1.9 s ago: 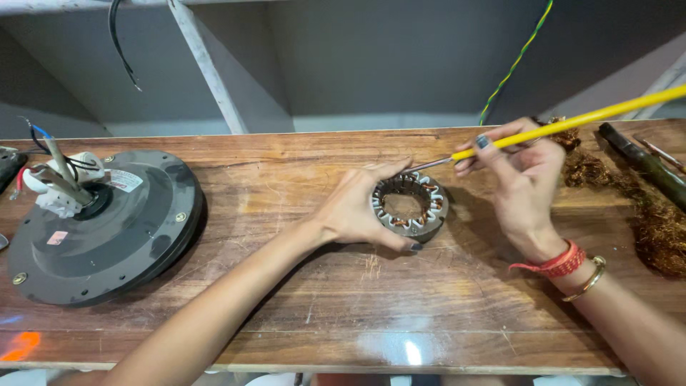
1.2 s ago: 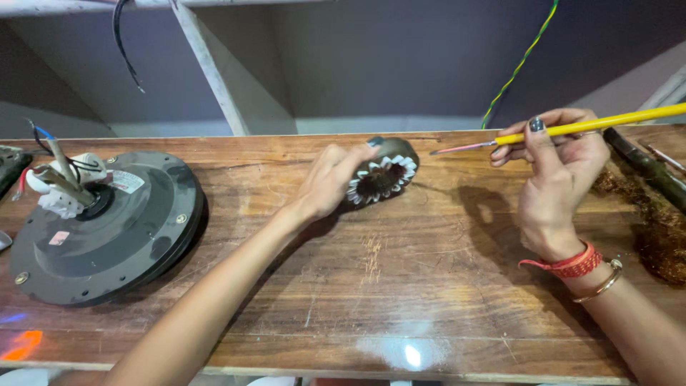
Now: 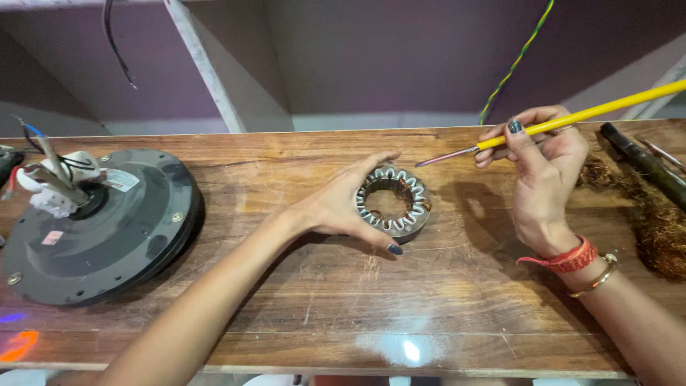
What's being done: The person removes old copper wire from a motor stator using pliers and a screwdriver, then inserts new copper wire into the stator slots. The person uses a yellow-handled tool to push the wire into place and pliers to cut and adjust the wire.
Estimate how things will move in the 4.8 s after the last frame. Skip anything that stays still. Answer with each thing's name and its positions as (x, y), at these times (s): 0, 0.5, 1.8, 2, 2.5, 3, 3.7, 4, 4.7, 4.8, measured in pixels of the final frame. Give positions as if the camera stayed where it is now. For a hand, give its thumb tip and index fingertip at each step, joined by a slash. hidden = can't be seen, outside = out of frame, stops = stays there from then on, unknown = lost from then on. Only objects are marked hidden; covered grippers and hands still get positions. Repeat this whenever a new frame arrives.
ring-shaped metal motor stator: (392, 203) (392, 204) (397, 198) (403, 197) (415, 208) stops
long yellow screwdriver with green handle: (616, 105) (596, 92) (558, 232) stops
tangled clump of copper wire: (598, 172) (598, 172) (598, 172) (598, 172) (570, 137) (549, 157) (566, 179) (581, 178) (590, 183) (590, 183)
short crinkled copper wire bundle: hidden hidden hidden hidden hidden hidden (477, 146) (436, 138) (425, 156) (427, 153)
left hand: (391, 251)/(395, 154) (394, 252)/(403, 167) (395, 246)/(404, 164) (410, 252)/(405, 151) (385, 144)/(404, 136) (487, 166)/(491, 143) (448, 152)/(463, 136) (406, 145)/(416, 131) (423, 167)/(425, 131) (422, 170)/(431, 135)
right hand: (514, 125)/(518, 123) (477, 142)/(482, 141) (608, 239)/(598, 225) (592, 163)/(587, 140) (557, 152)/(550, 132) (507, 162)/(497, 149) (527, 168)/(503, 148) (561, 157)/(562, 128) (451, 170)/(438, 152) (455, 169)/(438, 151)

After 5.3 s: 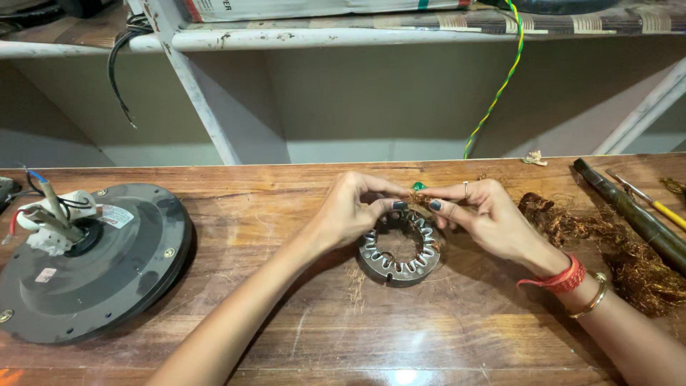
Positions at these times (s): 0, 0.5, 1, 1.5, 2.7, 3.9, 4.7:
short crinkled copper wire bundle: (414, 198) (409, 187) (416, 192) (420, 186) (406, 191) (414, 191) (415, 214)
left hand: (394, 202)/(410, 189) (402, 194)/(409, 177) (404, 214)/(415, 183) (402, 198)/(411, 170) (402, 197)/(409, 180) (398, 195)/(406, 176) (409, 203)/(414, 195)
right hand: (440, 207)/(422, 194) (432, 206)/(417, 193) (439, 195)/(429, 166) (439, 196)/(426, 192) (433, 200)/(420, 182) (435, 206)/(427, 181) (443, 194)/(435, 185)

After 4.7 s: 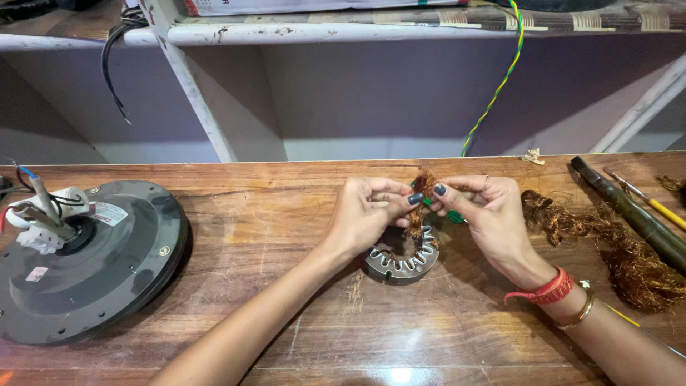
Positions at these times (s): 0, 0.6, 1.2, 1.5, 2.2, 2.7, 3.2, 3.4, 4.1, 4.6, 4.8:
short crinkled copper wire bundle: (416, 212) (410, 189) (413, 200) (400, 187) (419, 194) (375, 169) (325, 177) (313, 178) stops
thin bunch of copper wire strands: hidden (432, 179) (426, 179) (424, 179) (446, 188) (526, 149) (452, 179) (438, 184) (415, 202) (422, 197) (421, 198)
left hand: (409, 202)/(414, 193) (406, 190)/(411, 178) (410, 198)/(414, 196) (409, 184)/(418, 187) (421, 209)/(422, 204) (370, 177)/(378, 171) (332, 185)/(320, 170) (396, 195)/(419, 161) (395, 201)/(395, 215) (392, 193)/(394, 185) (399, 195)/(397, 190)
right hand: (443, 193)/(435, 184) (436, 200)/(430, 172) (427, 212)/(425, 203) (435, 203)/(426, 190) (437, 198)/(432, 201) (520, 146)/(510, 143) (449, 189)/(438, 184) (438, 200)/(424, 191) (429, 214)/(423, 197) (464, 182)/(428, 191) (438, 205)/(423, 215)

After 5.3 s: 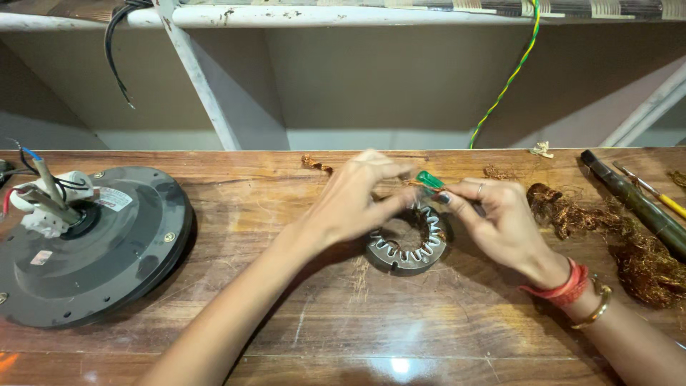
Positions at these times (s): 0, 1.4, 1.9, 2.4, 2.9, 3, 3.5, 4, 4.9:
left hand: (411, 195)/(406, 172) (421, 194)/(414, 215) (396, 193)/(410, 180) (407, 196)/(414, 207) (396, 195)/(412, 181) (395, 190)/(408, 182) (400, 181)/(404, 172) (391, 176)/(390, 192) (401, 182)/(408, 175)
right hand: (449, 200)/(439, 192) (442, 207)/(439, 195) (449, 204)/(437, 208) (452, 200)/(443, 185) (444, 207)/(435, 198) (443, 207)/(440, 197) (447, 194)/(437, 215) (448, 203)/(442, 196) (450, 192)/(444, 175)

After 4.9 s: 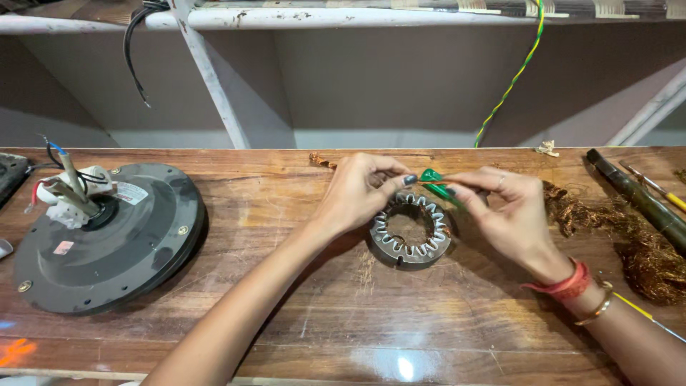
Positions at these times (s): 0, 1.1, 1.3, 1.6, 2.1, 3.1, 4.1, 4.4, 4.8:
thin bunch of copper wire strands: (431, 182) (411, 177) (410, 176) (415, 170) (421, 184) (414, 191) (410, 195) (408, 201) (406, 199)
left hand: (405, 182)/(413, 175) (392, 190)/(404, 170) (405, 188)/(415, 163) (403, 173)/(410, 157) (412, 183)/(421, 171) (398, 189)/(413, 177) (400, 192)/(398, 187) (394, 198)/(394, 195) (396, 202)/(397, 197)
right hand: (455, 192)/(448, 176) (421, 174)/(417, 164) (421, 172)/(417, 161) (427, 174)/(427, 162) (430, 189)/(416, 170) (426, 193)/(421, 181) (424, 197)/(416, 194) (425, 201)/(416, 198) (420, 200)/(412, 195)

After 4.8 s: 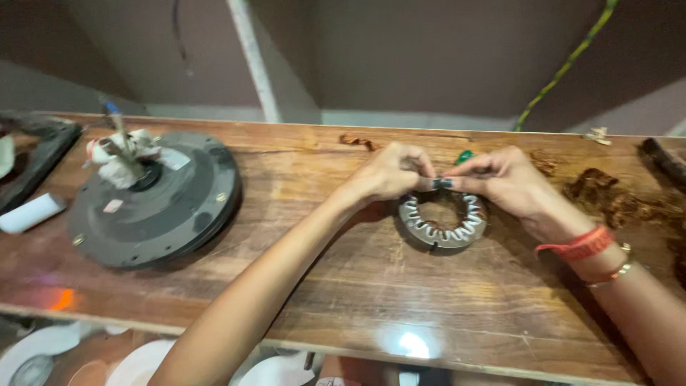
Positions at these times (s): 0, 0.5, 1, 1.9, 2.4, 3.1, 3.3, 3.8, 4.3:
ring-shaped metal motor stator: (443, 214) (443, 214) (442, 227) (444, 229) (445, 231) (447, 224) stops
right hand: (456, 183)/(448, 178) (461, 183)/(453, 177) (465, 193)/(455, 184) (459, 199)/(442, 186) (455, 199)/(440, 183) (453, 194)/(438, 182) stops

